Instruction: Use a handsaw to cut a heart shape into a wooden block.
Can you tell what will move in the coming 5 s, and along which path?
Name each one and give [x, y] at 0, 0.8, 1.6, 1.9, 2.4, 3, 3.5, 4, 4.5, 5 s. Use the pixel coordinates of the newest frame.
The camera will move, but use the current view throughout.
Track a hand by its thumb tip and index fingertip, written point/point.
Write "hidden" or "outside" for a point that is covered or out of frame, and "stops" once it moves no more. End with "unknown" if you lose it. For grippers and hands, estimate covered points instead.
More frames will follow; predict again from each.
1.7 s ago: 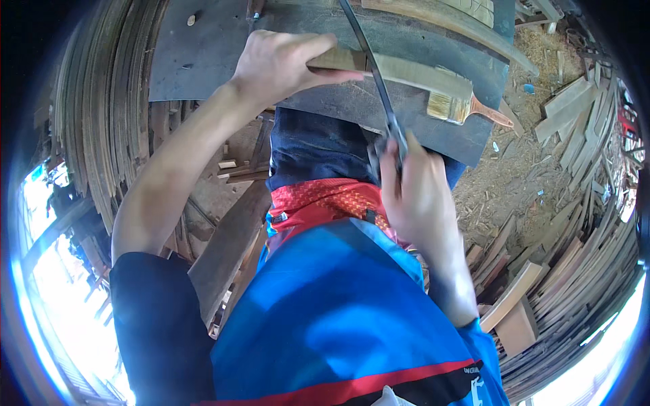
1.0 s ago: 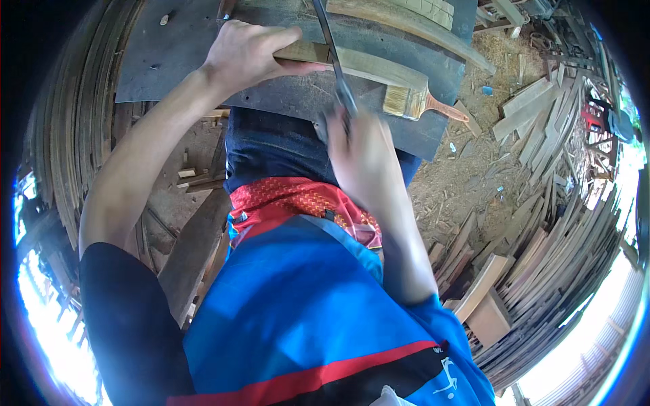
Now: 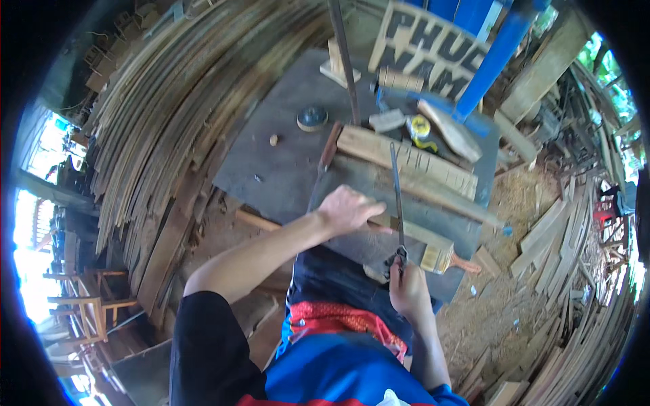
narrow handsaw with cloth-wrapped handle: [400, 223] [392, 200] [377, 252] [382, 221] [393, 231] [391, 212] [390, 236] [382, 259] [384, 224] [389, 248]
wooden block with drawn heart: [408, 229] [404, 224] [383, 221] [388, 214] [391, 213] [392, 213] [400, 219] [395, 223] stops
left hand: [387, 234]/[371, 211] [379, 223]/[366, 201] [319, 185]/[348, 193] [314, 183]/[349, 193] [344, 184]/[360, 196] [346, 179]/[360, 196] [354, 180]/[363, 196] [339, 181]/[354, 195] [342, 180]/[355, 195] [351, 192]/[360, 205]
right hand: [392, 271]/[397, 273] [385, 243]/[389, 244] [377, 287]/[381, 292] [379, 257]/[383, 263] [386, 263]/[388, 272] [381, 252]/[384, 258] [381, 269]/[384, 275] [377, 290]/[379, 292] [378, 261]/[384, 270] [382, 282]/[387, 284]

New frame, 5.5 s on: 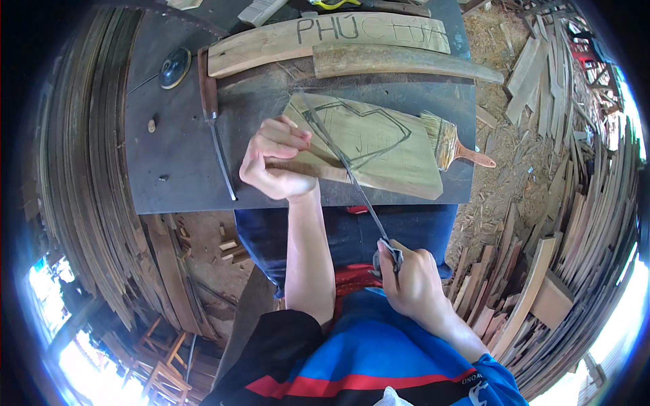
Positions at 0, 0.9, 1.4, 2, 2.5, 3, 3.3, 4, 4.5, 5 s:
narrow handsaw with cloth-wrapped handle: [368, 205] [358, 176] [336, 154] [477, 191] [381, 166] [352, 155] [348, 128] [369, 135] [372, 106] [379, 76]
wooden block with drawn heart: [357, 145] [373, 132] [356, 119] [348, 124] [350, 130] [351, 129] [353, 119] [355, 95] [357, 82] [369, 75]
left hand: [253, 150]/[288, 152] [242, 129]/[281, 134] [216, 130]/[257, 129] [229, 131]/[272, 132] [236, 142]/[276, 143] [233, 139]/[279, 137] [245, 109]/[259, 103] [266, 81]/[267, 84] [264, 53]/[266, 54] [279, 48]/[277, 51]
right hand: [376, 255]/[383, 258] [364, 222]/[374, 225] [354, 200]/[370, 203] [457, 242]/[459, 255] [401, 223]/[403, 217] [375, 209]/[381, 208] [361, 177]/[376, 182] [377, 189]/[386, 193] [375, 153]/[384, 161] [381, 131]/[385, 121]

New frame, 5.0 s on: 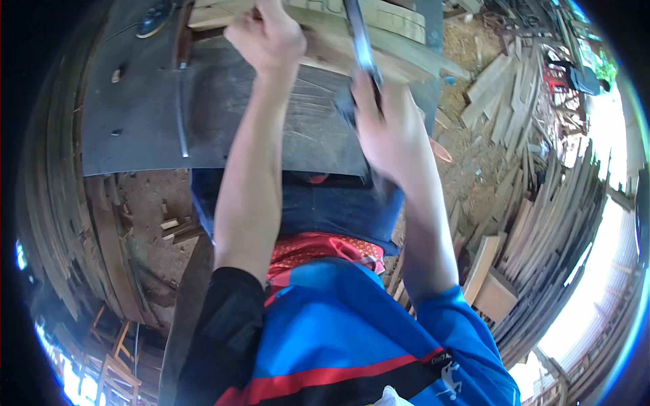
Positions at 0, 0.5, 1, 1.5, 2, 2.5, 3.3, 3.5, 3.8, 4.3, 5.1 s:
narrow handsaw with cloth-wrapped handle: [363, 49] [366, 67] [371, 61] [362, 85] [373, 61] [365, 63] [372, 96] [359, 63] [378, 66] [375, 79] [415, 135]
wooden block with drawn heart: [345, 53] [351, 55] [354, 55] [351, 68] [359, 55] [354, 65] [360, 66] [336, 53] [359, 51] [359, 70] [374, 92]
left hand: [270, 11]/[269, 13] [278, 2]/[278, 3] [288, 3]/outside [272, 10]/[272, 10] outside/[284, 4] outside/[278, 17] [287, 7]/[281, 1] outside/[278, 9] outside [290, 8]/[292, 0] [309, 4]/[310, 17]
right hand: [353, 97]/[358, 89] [360, 129]/[360, 125] [356, 102]/[365, 90] [350, 137]/[357, 141] [362, 89]/[360, 91] [350, 110]/[353, 99] [361, 140]/[363, 148] [342, 83]/[357, 86] [357, 79]/[366, 72] [371, 114]/[372, 112] [414, 143]/[419, 185]

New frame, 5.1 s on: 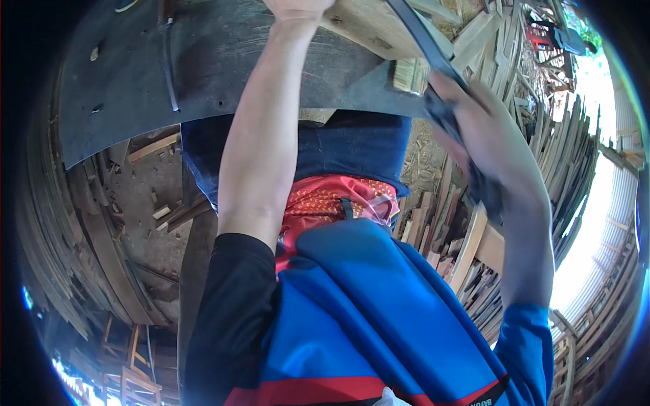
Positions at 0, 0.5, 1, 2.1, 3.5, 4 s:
narrow handsaw with cloth-wrapped handle: [432, 53] [391, 7] [408, 57] [380, 62] [384, 65] [376, 66]
wooden block with drawn heart: [376, 25] [357, 13] [352, 9] [296, 69] [294, 106] [293, 112]
left hand: outside outside outside [199, 97]/[224, 80] [270, 165]/[270, 156] [275, 155]/[273, 156]
right hand: [432, 60]/[440, 104] [405, 35]/[430, 87] [415, 103]/[413, 123] [382, 96]/[378, 137] [379, 98]/[374, 118] [372, 104]/[368, 119]

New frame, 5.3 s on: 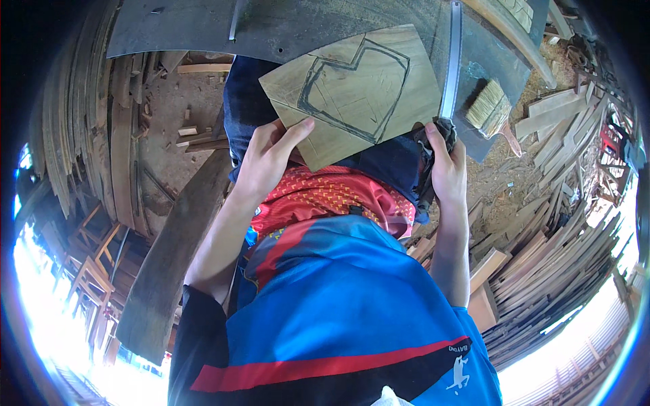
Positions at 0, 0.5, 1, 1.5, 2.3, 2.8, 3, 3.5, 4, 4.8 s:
narrow handsaw with cloth-wrapped handle: [450, 89] [448, 89] [452, 90] [455, 86] [464, 88] [465, 85] [455, 82] [466, 104] [460, 101] [451, 94]
wooden block with drawn heart: [353, 93] [354, 93] [353, 78] [352, 72] [342, 53] [316, 51] [329, 18] [352, 12] [343, 27] [343, 31]
left hand: [311, 120]/[314, 122] [308, 127]/[307, 127] [302, 99]/[299, 101] [294, 89]/[289, 91] [266, 81]/[272, 80] [242, 69]/[236, 57] outside outside outside [299, 73]/[285, 82]
right hand: [430, 123]/[423, 137] [430, 125]/[421, 136] [434, 127]/[425, 135] [436, 127]/[427, 134] [445, 127]/[439, 140] [447, 130]/[443, 145] [434, 131]/[429, 148] [442, 144]/[438, 162] [435, 144]/[433, 161] [431, 137]/[436, 156]

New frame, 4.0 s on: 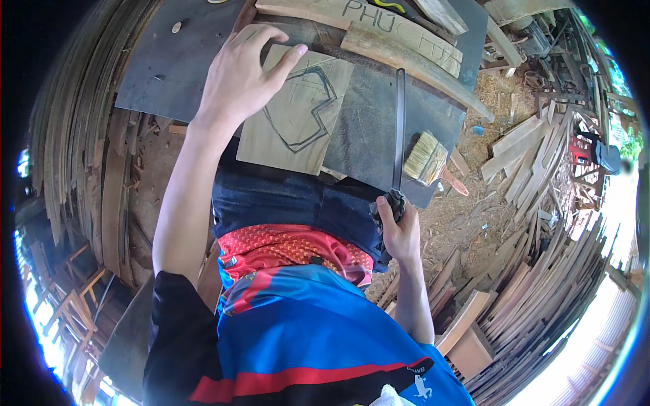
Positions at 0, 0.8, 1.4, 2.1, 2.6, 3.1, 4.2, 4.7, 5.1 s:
narrow handsaw with cloth-wrapped handle: [399, 157] [391, 152] [390, 157] [416, 154] [388, 113] [350, 78] [346, 117] [351, 132] [330, 81]
wooden block with drawn heart: [295, 110] [300, 109] [282, 95] [293, 82] [316, 84] [322, 84] [319, 91] [324, 91] [315, 97]
left hand: [298, 49]/[274, 35] [265, 147]/[257, 154] [229, 115]/[223, 104] [259, 28]/[250, 38] [322, 20]/[297, 29] [322, 24]/[296, 36] [304, 24]/[295, 38] [316, 30]/[301, 28] [309, 29]/[297, 33]
right hand: [380, 198]/[381, 213] [376, 192]/[383, 209] [375, 198]/[380, 207] [397, 197]/[396, 207] [393, 162]/[401, 173] [369, 135]/[382, 137] [366, 176]/[398, 196] [373, 193]/[404, 211] [341, 126]/[356, 128]

